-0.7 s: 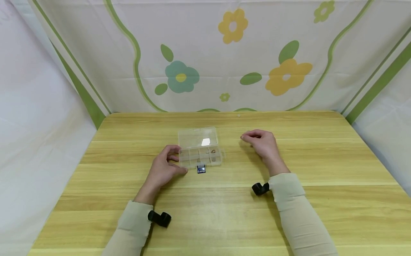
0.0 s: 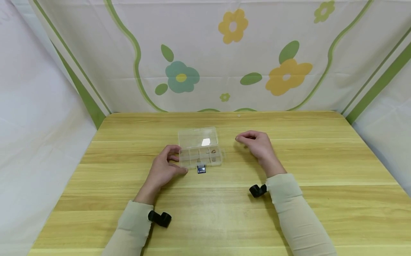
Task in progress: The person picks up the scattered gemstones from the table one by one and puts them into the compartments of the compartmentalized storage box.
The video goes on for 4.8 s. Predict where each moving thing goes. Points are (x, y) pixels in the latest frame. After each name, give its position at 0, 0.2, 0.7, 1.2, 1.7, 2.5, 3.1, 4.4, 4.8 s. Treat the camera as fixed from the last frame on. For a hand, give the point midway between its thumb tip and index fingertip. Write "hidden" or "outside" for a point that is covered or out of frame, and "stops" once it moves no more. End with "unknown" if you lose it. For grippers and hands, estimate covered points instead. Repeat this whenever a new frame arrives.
small clear gemstone: (236, 139) (234, 139) (229, 141) (225, 143) (222, 145) (219, 146) (216, 148) (198, 151) (196, 152)
right hand: (237, 138) (235, 139) (231, 141) (226, 143) (223, 144) (220, 146) (217, 148) (198, 151) (197, 153)

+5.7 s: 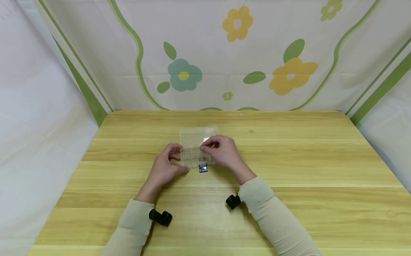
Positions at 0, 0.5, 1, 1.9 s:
right hand: (201, 148) (211, 142) (223, 137) (238, 134)

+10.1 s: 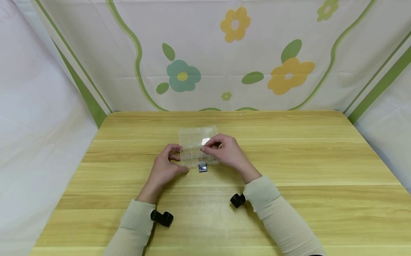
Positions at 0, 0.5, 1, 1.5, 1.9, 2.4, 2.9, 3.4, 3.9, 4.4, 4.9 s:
small amber gemstone: (201, 149) (190, 158) (187, 163) stops
right hand: (202, 150) (190, 159) (188, 163) (188, 164) (188, 163) (191, 158) (209, 143) (219, 141) (228, 141) (234, 136) (236, 129)

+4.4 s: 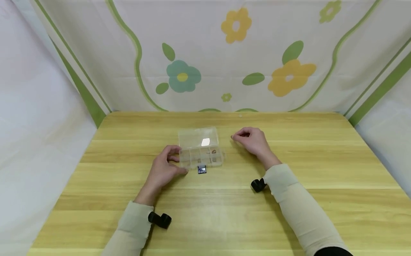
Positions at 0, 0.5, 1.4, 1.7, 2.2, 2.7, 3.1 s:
right hand: (234, 137) (236, 131) (239, 125) (240, 122) (242, 118) stops

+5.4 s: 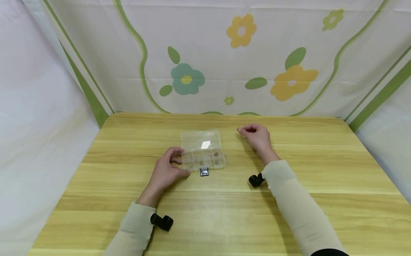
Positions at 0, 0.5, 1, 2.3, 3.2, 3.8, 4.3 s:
small pale pink gemstone: (238, 129) (235, 133) (232, 137) (222, 145) (201, 148) (190, 153) (189, 155)
right hand: (241, 130) (239, 134) (235, 138) (224, 147) (201, 148) (190, 155) (189, 156)

